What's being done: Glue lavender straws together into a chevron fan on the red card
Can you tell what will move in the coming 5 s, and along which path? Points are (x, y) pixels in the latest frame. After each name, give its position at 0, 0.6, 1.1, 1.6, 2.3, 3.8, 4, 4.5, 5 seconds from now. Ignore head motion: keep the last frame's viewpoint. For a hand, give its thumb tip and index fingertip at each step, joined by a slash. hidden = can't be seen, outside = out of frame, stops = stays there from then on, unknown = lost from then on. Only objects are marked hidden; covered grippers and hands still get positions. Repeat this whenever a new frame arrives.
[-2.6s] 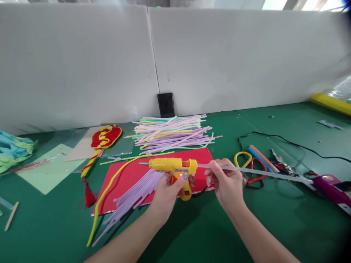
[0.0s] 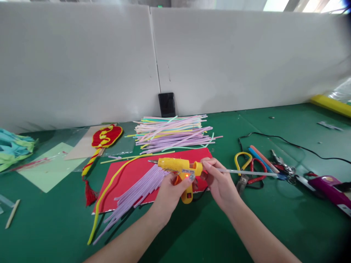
yellow hot glue gun: (183, 169) (172, 162) (182, 154) (216, 142) (214, 150) (216, 153) stops
long translucent glue stick: (244, 172) (225, 152) (246, 160) (249, 147) (240, 144) stops
lavender straw chevron fan: (145, 186) (145, 186) (145, 186) (174, 175) (164, 177) (161, 178) (162, 179) (158, 179) (154, 175)
left hand: (193, 175)/(192, 170) (182, 165)/(182, 164) (190, 170)/(187, 161) (175, 174)/(181, 165) (154, 196)/(156, 163) (158, 170)/(157, 165) (159, 171)/(156, 168) (161, 167)/(163, 160) (158, 158)/(159, 159)
right hand: (205, 163)/(206, 168) (186, 179)/(185, 165) (189, 175)/(190, 170) (224, 151)/(219, 153) (228, 154)/(223, 154) (192, 162)/(186, 162) (189, 163)/(184, 163) (180, 173)/(180, 172) (184, 166)/(183, 166)

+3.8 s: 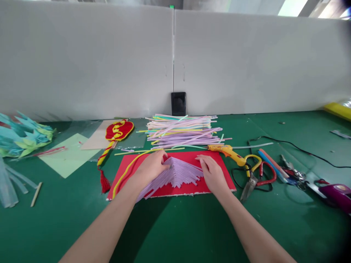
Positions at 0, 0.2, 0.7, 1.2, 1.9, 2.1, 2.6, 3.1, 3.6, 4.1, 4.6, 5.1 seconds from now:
yellow hot glue gun: (228, 152) (228, 152) (228, 152) (228, 152) (228, 152) (228, 152) (225, 150) (231, 144) (211, 147) stops
long translucent glue stick: (252, 146) (252, 146) (252, 146) (252, 146) (252, 146) (252, 146) (251, 147) (257, 148) (245, 138) (240, 134) (245, 134) (246, 133)
lavender straw chevron fan: (173, 172) (174, 173) (174, 171) (171, 168) (175, 172) (176, 173) (171, 168) (169, 167) stops
left hand: (169, 165)/(167, 160) (169, 166)/(167, 163) (174, 162)/(175, 155) (171, 153)/(171, 154) (182, 160)/(182, 162) (183, 162)/(184, 163) (175, 155)/(176, 158) (172, 154)/(173, 156) (171, 150)/(172, 150) stops
right hand: (202, 160)/(195, 160) (199, 161)/(194, 160) (191, 169)/(190, 168) (196, 163)/(194, 162) (197, 162)/(196, 163) (197, 162)/(195, 163) (224, 153)/(233, 153) (227, 151)/(236, 151) (210, 160)/(216, 150) stops

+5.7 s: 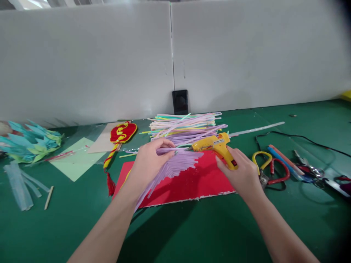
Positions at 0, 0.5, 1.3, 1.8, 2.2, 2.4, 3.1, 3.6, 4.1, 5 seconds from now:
yellow hot glue gun: (217, 144) (218, 143) (222, 142) (223, 141) (223, 145) (219, 152) stops
long translucent glue stick: (257, 129) (257, 130) (264, 131) (264, 130) (265, 136) (248, 143) stops
lavender straw chevron fan: (171, 165) (167, 163) (164, 161) (163, 161) (162, 159) (167, 165) (180, 173) stops
left hand: (173, 152)/(175, 149) (169, 150)/(171, 147) (166, 148)/(167, 144) (165, 147)/(165, 143) (162, 145)/(162, 141) (169, 149)/(169, 146) (181, 158)/(184, 158) stops
right hand: (219, 157)/(222, 146) (220, 156)/(223, 146) (223, 155)/(226, 145) (223, 154)/(226, 145) (219, 156)/(228, 148) (219, 157)/(225, 153) (215, 161)/(213, 163) (216, 161)/(215, 163) (213, 163)/(212, 164) (209, 167)/(207, 163)

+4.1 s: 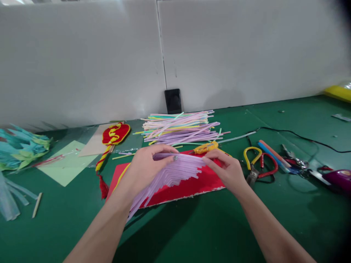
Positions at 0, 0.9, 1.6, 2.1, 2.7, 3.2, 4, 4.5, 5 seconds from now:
left hand: (174, 156)/(178, 155) (174, 156)/(178, 156) (175, 157)/(179, 157) (175, 157)/(179, 157) (174, 156)/(178, 156) (175, 156)/(179, 154) (171, 153)/(175, 146) (170, 151)/(173, 145) (170, 153)/(172, 145)
right hand: (205, 160)/(204, 162) (200, 165)/(199, 161) (200, 164)/(199, 161) (201, 163)/(200, 162) (202, 163)/(198, 159) (202, 163)/(198, 160) (199, 164)/(198, 156) (201, 163)/(199, 157) (199, 164)/(198, 160)

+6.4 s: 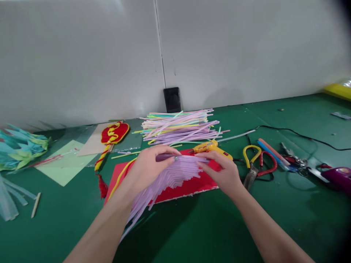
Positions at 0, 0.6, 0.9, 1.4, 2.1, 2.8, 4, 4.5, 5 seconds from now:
lavender straw chevron fan: (171, 173) (171, 175) (171, 173) (169, 171) (170, 171) (170, 172) (170, 173) (170, 173) (178, 182)
left hand: (174, 158)/(180, 156) (174, 159)/(183, 157) (174, 159)/(179, 154) (170, 153)/(175, 146) (170, 153)/(173, 147) (175, 157)/(177, 157) (175, 157)/(178, 157) (176, 158)/(178, 158) (182, 165)/(187, 166)
right hand: (199, 163)/(196, 157) (198, 163)/(195, 157) (199, 161)/(196, 157) (201, 158)/(200, 155) (204, 160)/(200, 159) (200, 160)/(199, 153) (202, 159)/(199, 157) (203, 157)/(200, 157) (198, 166)/(193, 159)

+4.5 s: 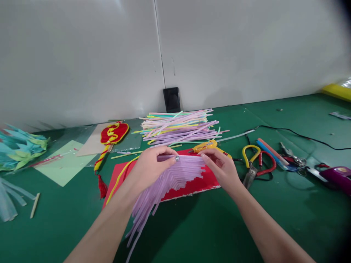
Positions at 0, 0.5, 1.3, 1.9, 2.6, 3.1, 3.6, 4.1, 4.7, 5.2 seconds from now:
yellow hot glue gun: (211, 147) (211, 147) (211, 147) (210, 148) (222, 135) (236, 144) (236, 145) (238, 145) (240, 148) (248, 152)
long translucent glue stick: (236, 136) (236, 136) (236, 136) (239, 136) (276, 114) (276, 142) (273, 142) (272, 141) (275, 142) (279, 146)
lavender straw chevron fan: (170, 173) (178, 182) (171, 175) (178, 174) (178, 179) (175, 182) (167, 185) (167, 185) (167, 185) (172, 186)
red rectangular card: (169, 179) (169, 179) (169, 179) (169, 179) (169, 179) (169, 179) (169, 179) (170, 178) (176, 177) (177, 177)
left hand: (175, 158)/(178, 158) (182, 165)/(187, 166) (174, 158)/(178, 158) (171, 156)/(174, 150) (170, 158)/(173, 148) (167, 156)/(169, 147) (144, 161)/(147, 158) (149, 161)/(152, 158) (151, 160)/(154, 154) (164, 179)/(162, 174)
right hand: (203, 157)/(200, 157) (198, 166)/(192, 158) (199, 157)/(196, 160) (217, 151)/(218, 150) (229, 143)/(229, 139) (244, 148)/(244, 149) (246, 146)/(244, 144) (248, 147)/(245, 144) (249, 148)/(248, 145) (208, 155)/(204, 152)

